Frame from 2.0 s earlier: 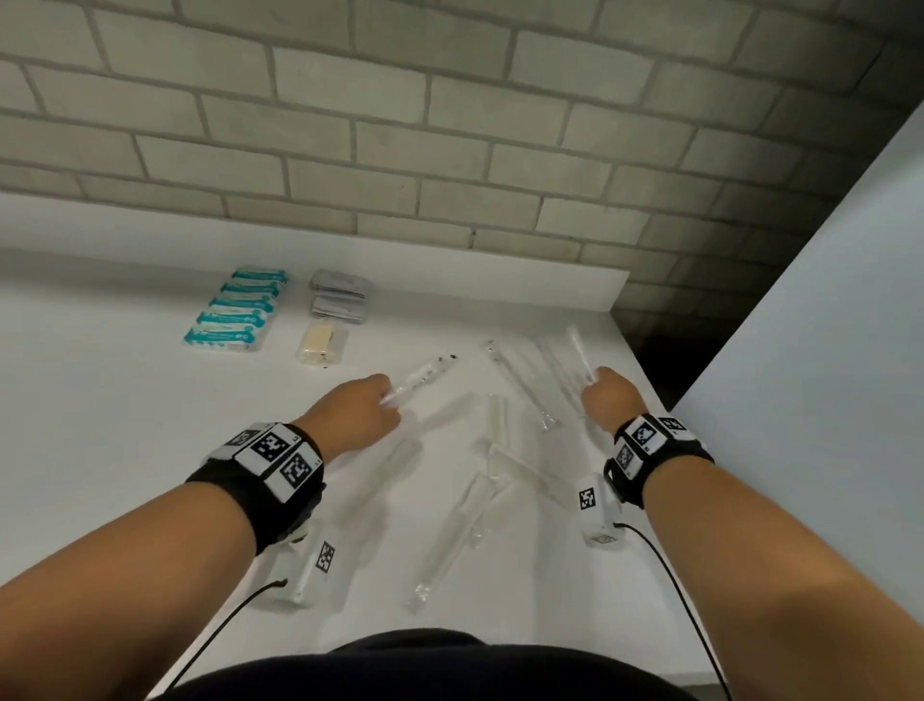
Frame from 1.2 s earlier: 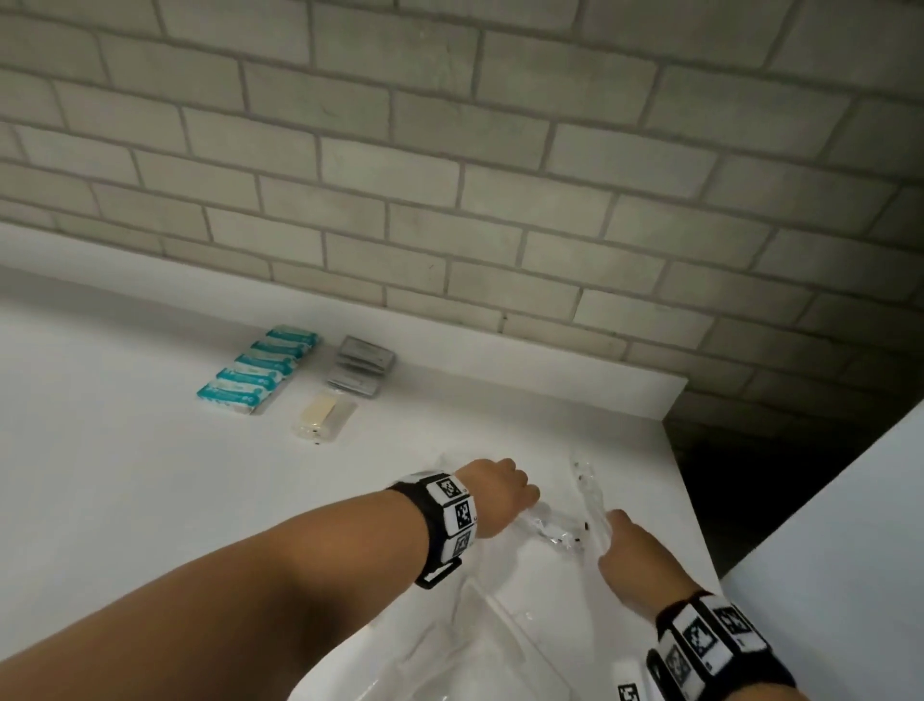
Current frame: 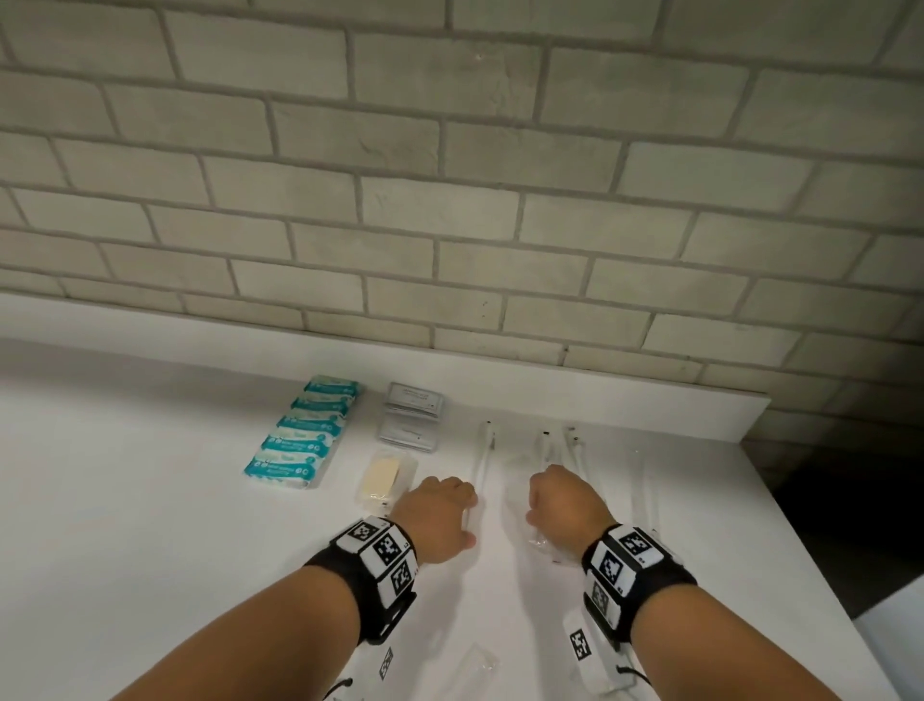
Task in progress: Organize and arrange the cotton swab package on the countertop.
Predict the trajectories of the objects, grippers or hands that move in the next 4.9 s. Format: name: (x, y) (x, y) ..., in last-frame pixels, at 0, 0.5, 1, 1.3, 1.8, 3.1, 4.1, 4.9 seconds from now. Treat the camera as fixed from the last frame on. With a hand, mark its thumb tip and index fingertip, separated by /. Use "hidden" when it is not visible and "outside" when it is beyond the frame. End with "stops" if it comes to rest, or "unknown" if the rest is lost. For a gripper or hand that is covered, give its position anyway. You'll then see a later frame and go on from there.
clear cotton swab package: (481, 465) (483, 456) (475, 438) stops
clear cotton swab package: (543, 463) (533, 454) (492, 451) (491, 439) stops
clear cotton swab package: (556, 455) (556, 455) (556, 455) (570, 433) (519, 437) (517, 432) (507, 443) (507, 443)
clear cotton swab package: (579, 457) (579, 457) (579, 457) (579, 457) (579, 457) (579, 457) (560, 427) (527, 449)
clear cotton swab package: (642, 484) (642, 484) (642, 484) (642, 484) (642, 484) (642, 484) (642, 484) (651, 517)
left hand: (474, 532)/(476, 493) (477, 522)/(483, 471) (496, 522)/(486, 447) (515, 526)/(506, 459) (517, 526)/(505, 460) (518, 530)/(507, 452) (521, 517)/(524, 464) (544, 528)/(546, 457)
right hand: (536, 505)/(536, 503) (534, 500)/(543, 490) (512, 471)/(506, 453) (580, 474)/(581, 471) (548, 468)/(523, 452) (541, 482)/(517, 455) (578, 451)/(577, 445) (635, 472)/(651, 465)

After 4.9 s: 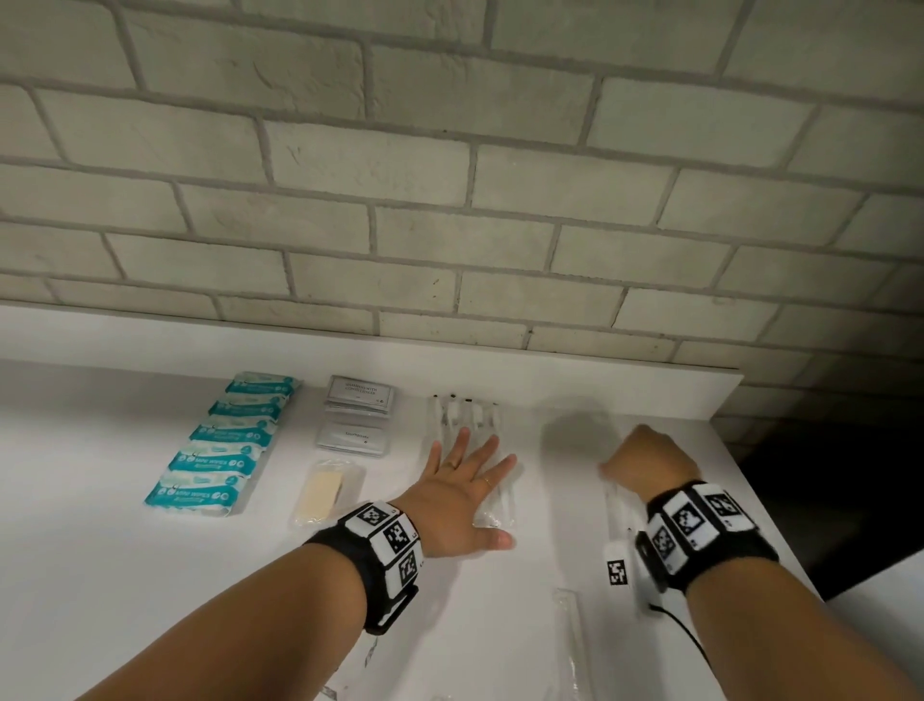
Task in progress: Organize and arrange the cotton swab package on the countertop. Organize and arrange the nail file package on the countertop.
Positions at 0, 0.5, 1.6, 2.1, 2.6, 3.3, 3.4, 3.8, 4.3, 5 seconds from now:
clear cotton swab package: (621, 499) (543, 487) (509, 457) (512, 459) stops
clear nail file package: (572, 643) (572, 643) (572, 643) (572, 643) (572, 643) (572, 643) (572, 643) (572, 643) (536, 600) (718, 698)
clear nail file package: hidden hidden hidden hidden outside outside outside outside (564, 627) (653, 665)
clear nail file package: hidden hidden hidden hidden outside outside outside outside outside (599, 598)
clear nail file package: hidden hidden hidden hidden outside outside outside outside outside (563, 588)
left hand: (512, 541)/(512, 457) (506, 530)/(509, 471) (503, 522)/(507, 453) (509, 521)/(508, 446) outside outside outside outside outside (600, 635)/(568, 601)
right hand: (608, 466)/(624, 455) (542, 472)/(530, 460) (525, 482)/(520, 447) (538, 481)/(529, 444) outside outside outside outside (534, 689)/(586, 658) (679, 602)/(684, 600)

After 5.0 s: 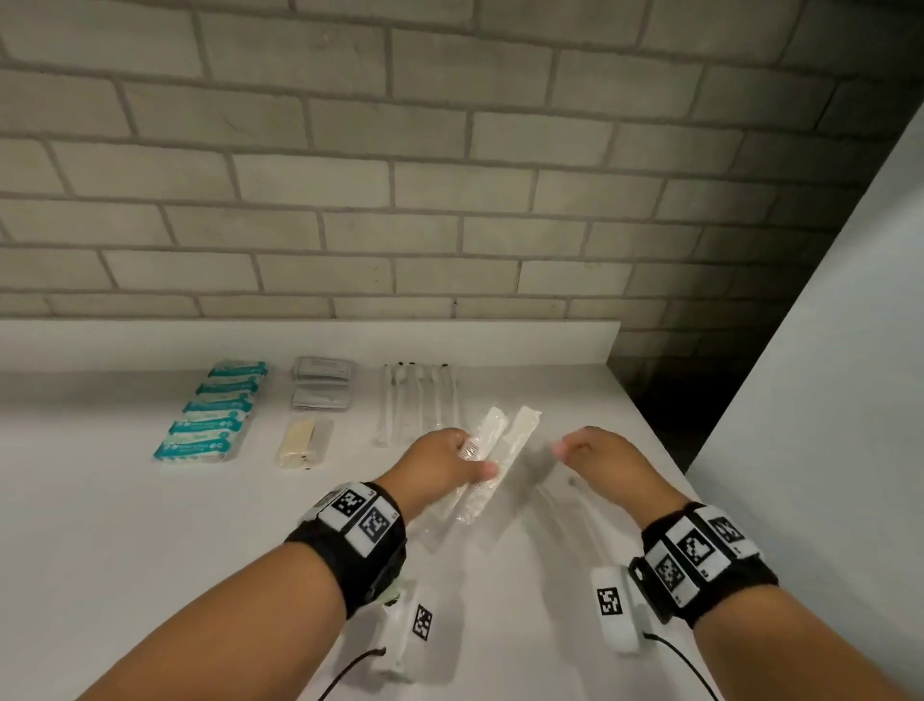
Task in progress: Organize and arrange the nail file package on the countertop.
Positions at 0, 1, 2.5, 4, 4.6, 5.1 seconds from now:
clear nail file package: (585, 520) (585, 520) (585, 520) (585, 520) (585, 520) (610, 432)
clear nail file package: (501, 460) (566, 392) (534, 416) (548, 408) (556, 414) (567, 415)
clear nail file package: (474, 451) (531, 391) (497, 404) (496, 393) stops
left hand: (497, 472)/(479, 462) (521, 369)/(529, 378) (510, 436)/(491, 418) (543, 429)/(526, 400) (541, 430)/(523, 400) (570, 422)/(551, 389)
right hand: (552, 452)/(561, 459) (581, 402)/(590, 399) (538, 433)/(525, 395) (569, 443)/(550, 411) (606, 512)/(591, 461) (592, 470)/(594, 438)

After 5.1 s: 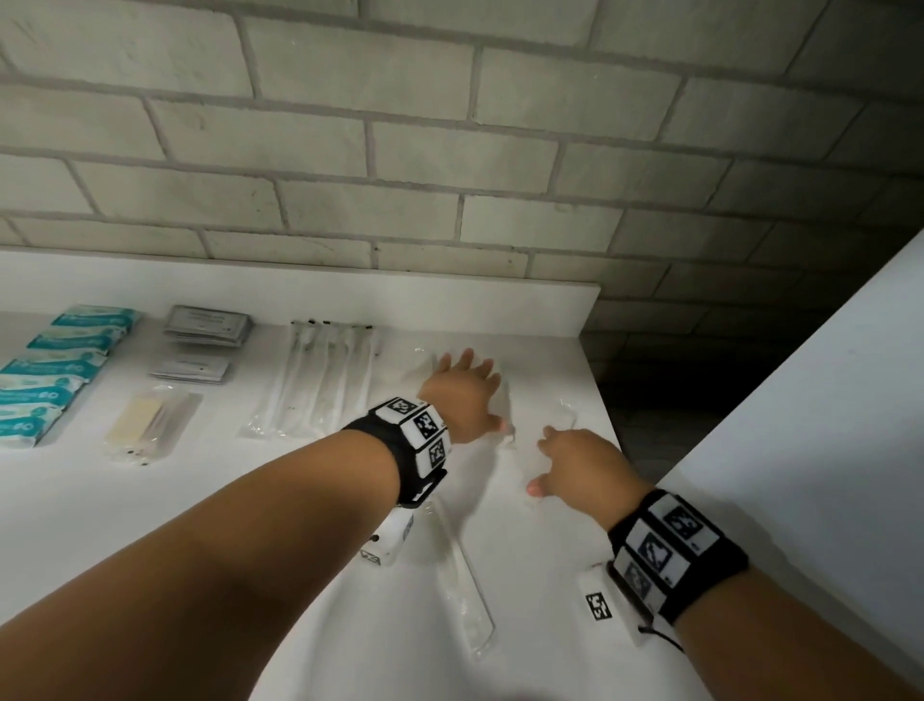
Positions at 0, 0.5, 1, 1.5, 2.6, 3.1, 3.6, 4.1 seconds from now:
clear nail file package: (556, 441) (524, 405) (540, 396) (540, 396) (540, 396) (540, 396) (533, 395) (514, 378)
clear nail file package: (462, 581) (462, 581) (465, 574) (577, 481) (578, 400) (572, 400) (566, 374) (557, 370)
clear nail file package: (504, 412) (511, 382) (511, 382) (511, 382) (511, 382) (513, 374) (504, 365) (477, 365)
clear nail file package: (419, 373) (419, 373) (419, 373) (419, 373) (419, 373) (419, 373) (439, 367) (419, 364)
left hand: (507, 421)/(495, 371) (507, 432)/(498, 392) (509, 433)/(498, 389) (509, 433)/(498, 389) (549, 428)/(538, 384) (515, 413)/(504, 371) (517, 419)/(506, 377) (481, 426)/(477, 378)
right hand: (525, 486)/(540, 439) (536, 435)/(516, 384) (424, 561)/(457, 491) (557, 474)/(566, 471) (576, 427)/(559, 384) (563, 405)/(552, 365) (545, 423)/(530, 383) (506, 428)/(495, 389)

